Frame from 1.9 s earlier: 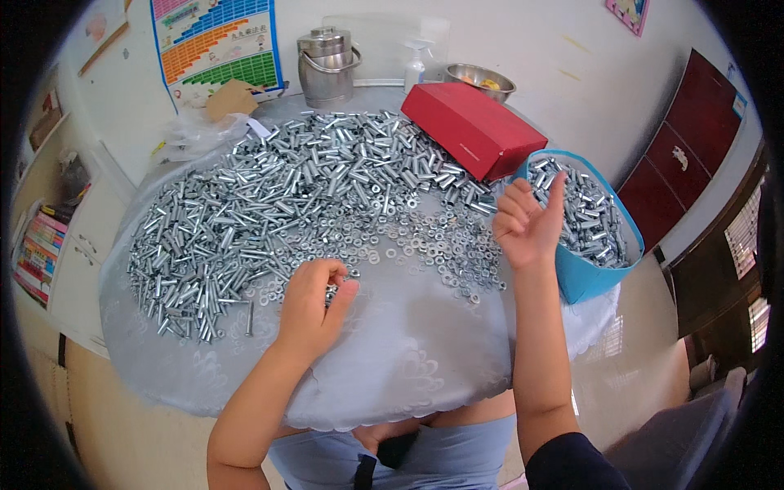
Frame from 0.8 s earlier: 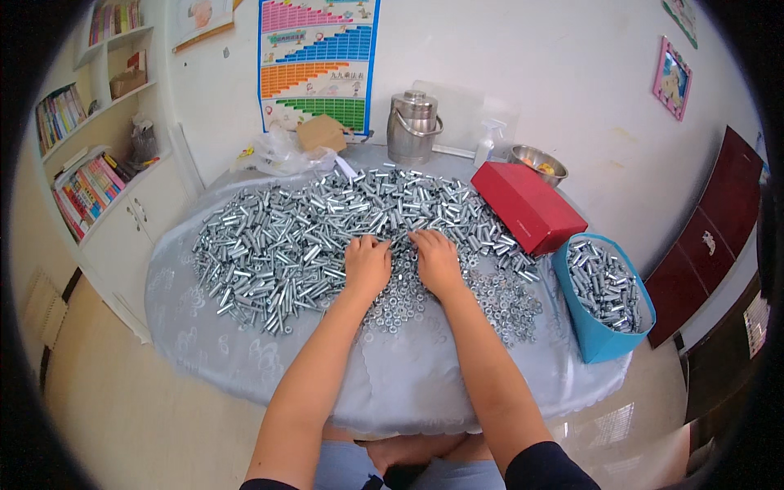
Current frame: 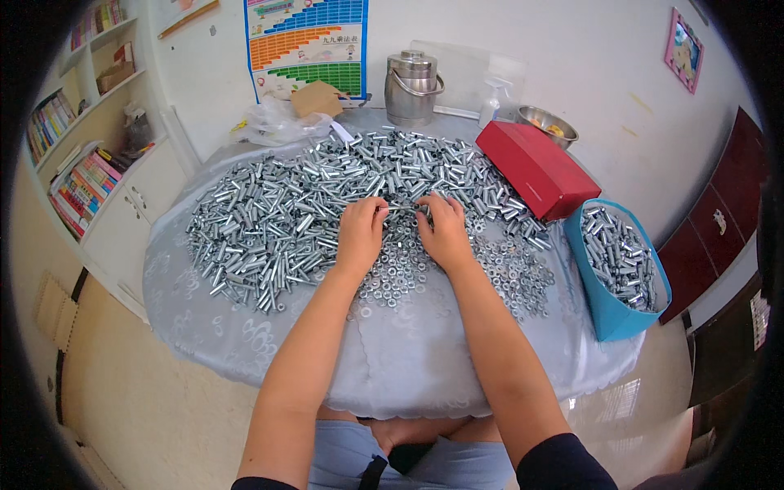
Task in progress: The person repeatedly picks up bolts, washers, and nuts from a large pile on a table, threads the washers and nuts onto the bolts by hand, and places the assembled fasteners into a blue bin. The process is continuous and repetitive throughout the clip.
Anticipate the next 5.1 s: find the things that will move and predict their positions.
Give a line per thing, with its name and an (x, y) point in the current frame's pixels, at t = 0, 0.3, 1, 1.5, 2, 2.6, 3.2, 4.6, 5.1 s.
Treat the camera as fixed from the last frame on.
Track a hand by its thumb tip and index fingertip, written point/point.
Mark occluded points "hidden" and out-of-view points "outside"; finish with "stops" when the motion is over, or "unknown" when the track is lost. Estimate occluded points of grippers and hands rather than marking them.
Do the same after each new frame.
steel bolt with sleeve: (393, 208) (396, 206) (403, 213) (407, 218) (414, 225) (417, 229) (421, 228) (414, 218) (415, 224)
flat steel washer: hidden hidden hidden hidden hidden (438, 235) (439, 230) (421, 219) hidden
left hand: (383, 211)/(381, 206) (385, 210)/(382, 204) (403, 214)/(403, 209) (399, 206)/(404, 222) (404, 210)/(408, 226) (407, 213)/(411, 229) (411, 214)/(412, 229) (402, 209)/(409, 221) (404, 216)/(410, 225)
right hand: (420, 217)/(420, 207) (422, 214)/(422, 204) (409, 224)/(409, 211) (444, 251)/(450, 245) (446, 269)/(453, 266) (443, 240)/(445, 236) (447, 230)/(444, 232) (439, 257)/(440, 247) (436, 260)/(438, 254)

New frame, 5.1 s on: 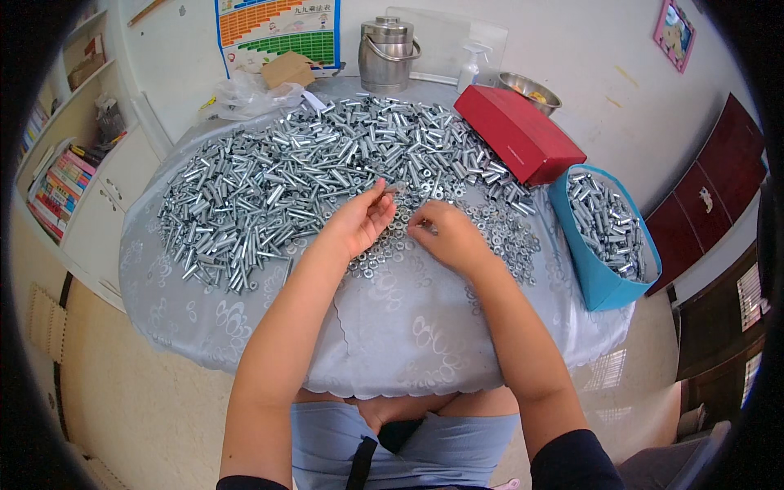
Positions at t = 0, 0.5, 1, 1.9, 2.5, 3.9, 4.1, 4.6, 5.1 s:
steel bolt with sleeve: (392, 190) (402, 192) (403, 194) (397, 190) (395, 191) (404, 198) (410, 197) stops
left hand: (380, 181)/(386, 191) (386, 180)/(391, 194) (390, 182)/(394, 197) (383, 178)/(388, 193) (382, 179)/(386, 193) (393, 183)/(397, 201) (398, 181)/(402, 201) stops
right hand: (415, 227)/(417, 221) (425, 194)/(421, 195) (425, 194)/(422, 195) (411, 243)/(406, 228) (413, 222)/(414, 208) (420, 205)/(424, 200) (425, 199)/(428, 209) (417, 210)/(426, 216) (426, 189)/(425, 226)

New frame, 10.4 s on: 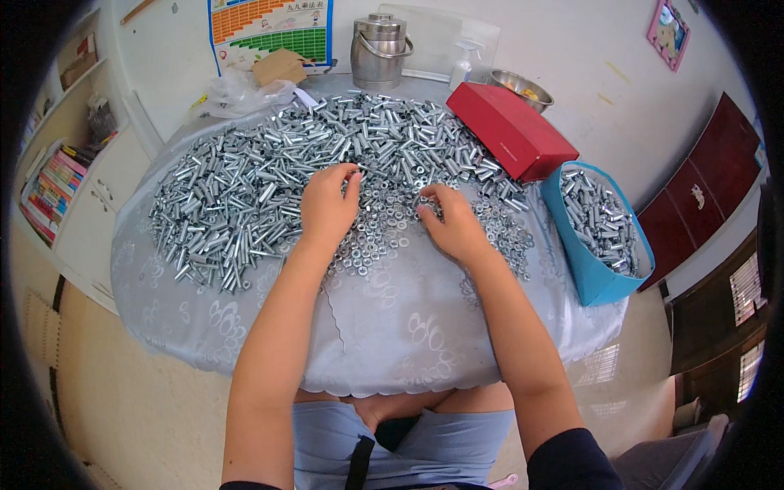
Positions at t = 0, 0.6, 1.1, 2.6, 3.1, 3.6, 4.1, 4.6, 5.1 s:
steel bolt with sleeve: hidden hidden hidden (379, 191) (394, 202) (386, 180) (356, 182) stops
left hand: (358, 175)/(353, 169) (337, 180)/(341, 169) (330, 189)/(336, 165) (394, 197)/(386, 182) (407, 207)/(402, 191) (394, 190)/(391, 172) (375, 174)/(370, 174) stops
right hand: (425, 208)/(429, 194) (406, 195)/(406, 173) (411, 189)/(412, 184) (423, 175)/(426, 158) (410, 186)/(415, 155) (412, 200)/(410, 194) (412, 245)/(419, 236) (406, 243)/(415, 235) (406, 240)/(407, 226)

